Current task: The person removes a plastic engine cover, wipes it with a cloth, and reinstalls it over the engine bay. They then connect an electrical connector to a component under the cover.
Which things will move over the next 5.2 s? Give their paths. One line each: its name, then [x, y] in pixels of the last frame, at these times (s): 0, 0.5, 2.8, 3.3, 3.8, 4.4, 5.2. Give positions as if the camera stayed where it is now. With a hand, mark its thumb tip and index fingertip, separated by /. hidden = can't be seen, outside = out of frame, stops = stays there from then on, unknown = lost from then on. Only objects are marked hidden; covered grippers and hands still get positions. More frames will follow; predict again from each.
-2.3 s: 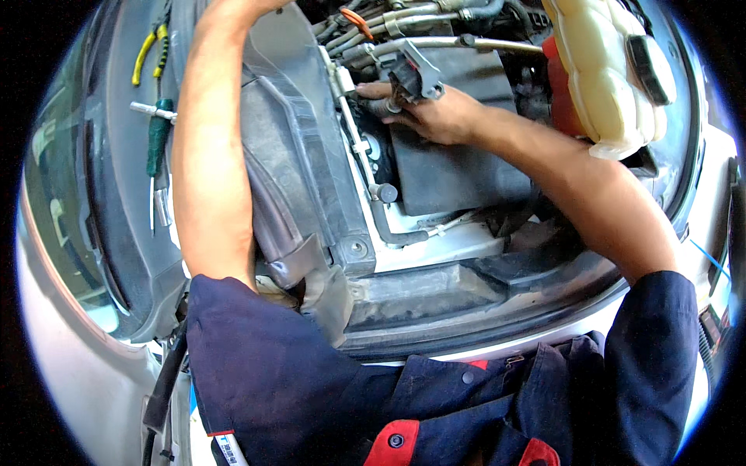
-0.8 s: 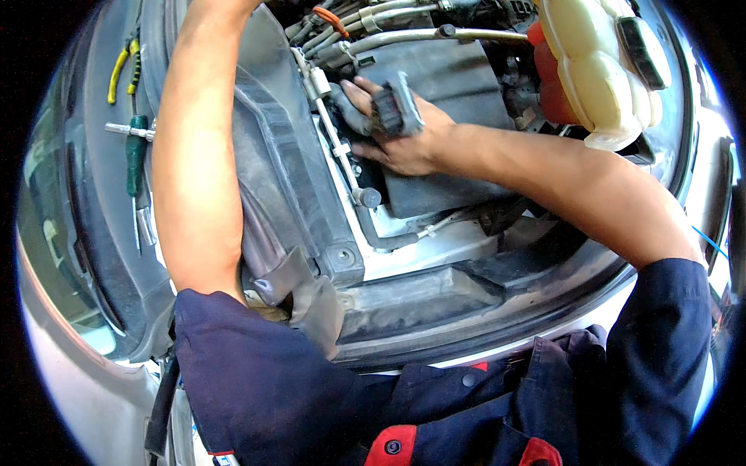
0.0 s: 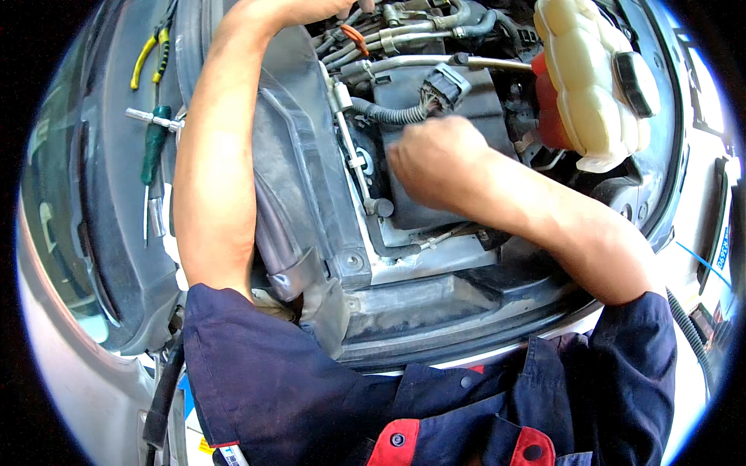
black wiring connector with grey locking lever: [444, 89] [447, 99] [415, 176] [422, 164] [431, 149] stops
right hand: [407, 163]/[414, 163] [384, 122]/[387, 115] [341, 120]/[359, 133] [367, 126]/[378, 124] [500, 224]/[496, 196] [516, 213]/[523, 199] [536, 185]/[540, 168]

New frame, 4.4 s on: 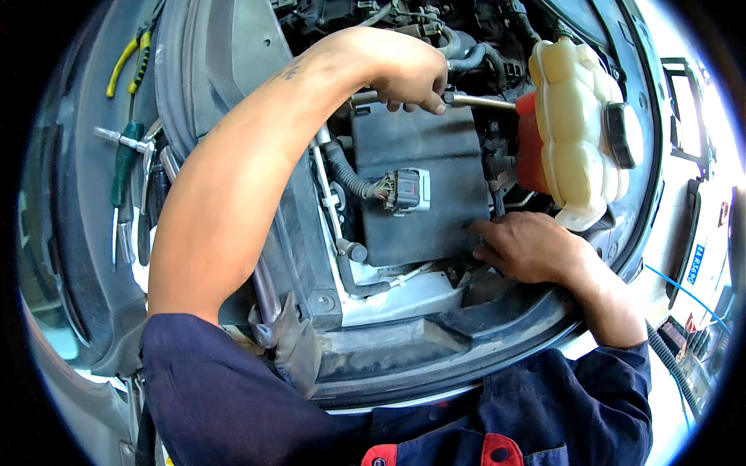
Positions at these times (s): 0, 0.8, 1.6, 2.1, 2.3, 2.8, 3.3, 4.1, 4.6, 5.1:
black wiring connector with grey locking lever: [407, 190] [407, 190] [407, 190] [412, 192] [413, 195] [401, 198] [388, 196] [392, 196] [405, 190] [392, 196]
black wiring connector with yellow tab: hidden [509, 189] [495, 199] [439, 149] [409, 153] [433, 199] [434, 184] [421, 194] [435, 189] [425, 201]
left hand: [437, 104]/[414, 99] [473, 52]/[440, 47] [495, 111]/[448, 89] [375, 203]/[383, 161] [369, 225]/[385, 176] [370, 220]/[369, 180] [358, 216]/[384, 171] [356, 220]/[374, 177] [374, 212]/[404, 167] [387, 226]/[376, 178]
right hand: [486, 252]/[493, 237] [506, 221]/[511, 204] [508, 225]/[496, 188] [457, 185]/[446, 157] [448, 186]/[426, 137] [455, 221]/[450, 169] [451, 213]/[458, 168] [429, 215]/[441, 179] [447, 218]/[440, 166] [447, 221]/[452, 183]

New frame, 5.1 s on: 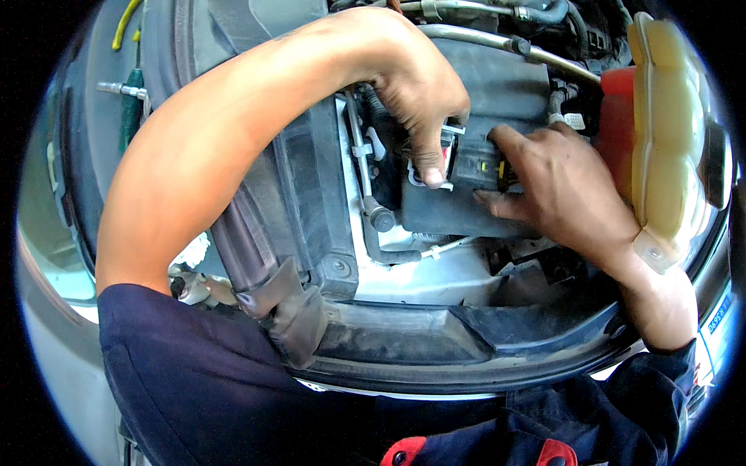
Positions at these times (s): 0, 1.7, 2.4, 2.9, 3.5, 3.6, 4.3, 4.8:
black wiring connector with grey locking lever: [441, 154] [439, 153] [435, 147] [414, 149] [442, 156] [445, 157] [447, 163] [461, 155]
black wiring connector with yellow tab: [480, 167] [474, 148] [474, 146] [457, 141] [471, 144] [472, 145] [481, 149] [484, 149]
left hand: [429, 188]/[426, 129] [454, 169]/[462, 139] [407, 155]/[434, 128] [405, 143]/[431, 112] [470, 145]/[453, 108] [473, 145]/[452, 103] [503, 152]/[457, 105] [486, 151]/[466, 122]
right hand: [502, 196]/[515, 152] [485, 164]/[496, 127] [507, 154]/[502, 141] [494, 140]/[485, 130] [498, 144]/[491, 138] [498, 147]/[491, 140] stops

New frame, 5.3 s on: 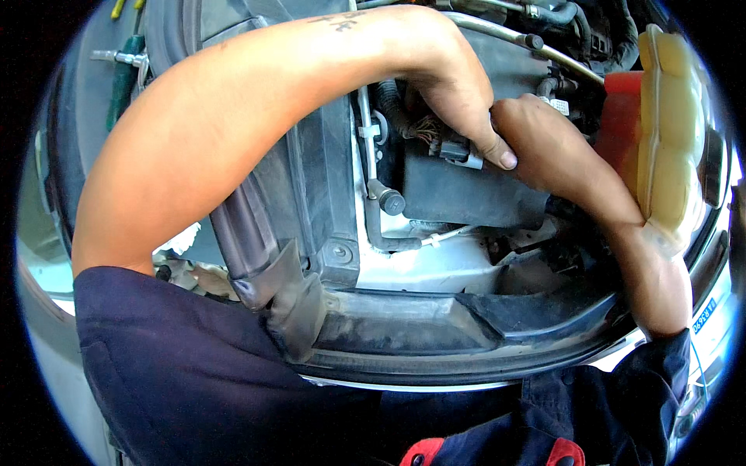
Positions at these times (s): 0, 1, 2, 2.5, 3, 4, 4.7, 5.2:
black wiring connector with grey locking lever: [458, 150] [459, 139] [476, 112] [450, 78] [469, 87] [430, 128] [472, 134] [474, 131]
black wiring connector with yellow tab: [486, 137] [486, 133] [509, 117] [483, 56] [470, 68] [403, 84] [441, 104] [443, 112]
left hand: [545, 166]/[479, 121] [445, 146]/[461, 121] [494, 114]/[493, 83] [501, 89]/[483, 67] [433, 99]/[466, 44] [391, 128]/[408, 63] [431, 141]/[445, 78] [460, 36]/[443, 43]
right hand: [498, 148]/[502, 138] [454, 138]/[499, 110] [493, 150]/[517, 86] [530, 40]/[527, 20] [499, 235]/[497, 175] [498, 360]/[483, 330] [487, 347]/[468, 319] [518, 333]/[515, 311]

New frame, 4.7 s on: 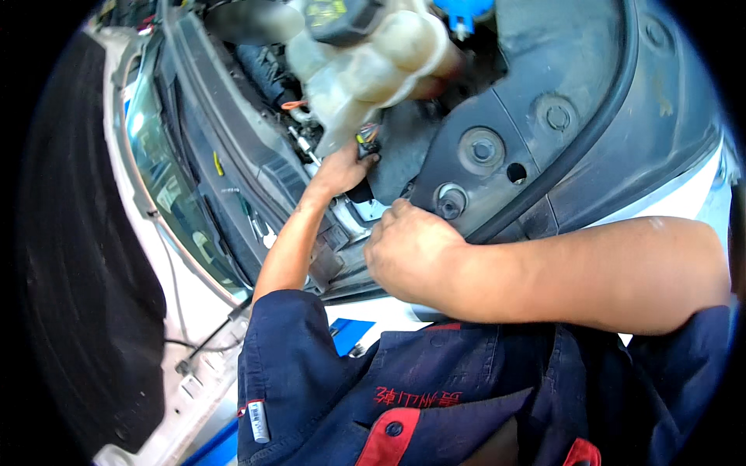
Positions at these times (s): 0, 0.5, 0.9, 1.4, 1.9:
black wiring connector with grey locking lever: [366, 147] [347, 152] [358, 155] stops
black wiring connector with yellow tab: [365, 136] [366, 141] [385, 136] [404, 130] [429, 97]
left hand: [375, 158]/[356, 123] [330, 108]/[340, 108] [376, 101]/[376, 104] [400, 85]/[380, 68] [401, 54]/[390, 37]
right hand: [392, 270]/[389, 255] [407, 256]/[405, 239] [410, 258]/[406, 239] [426, 253]/[405, 218] [309, 226]/[331, 193]

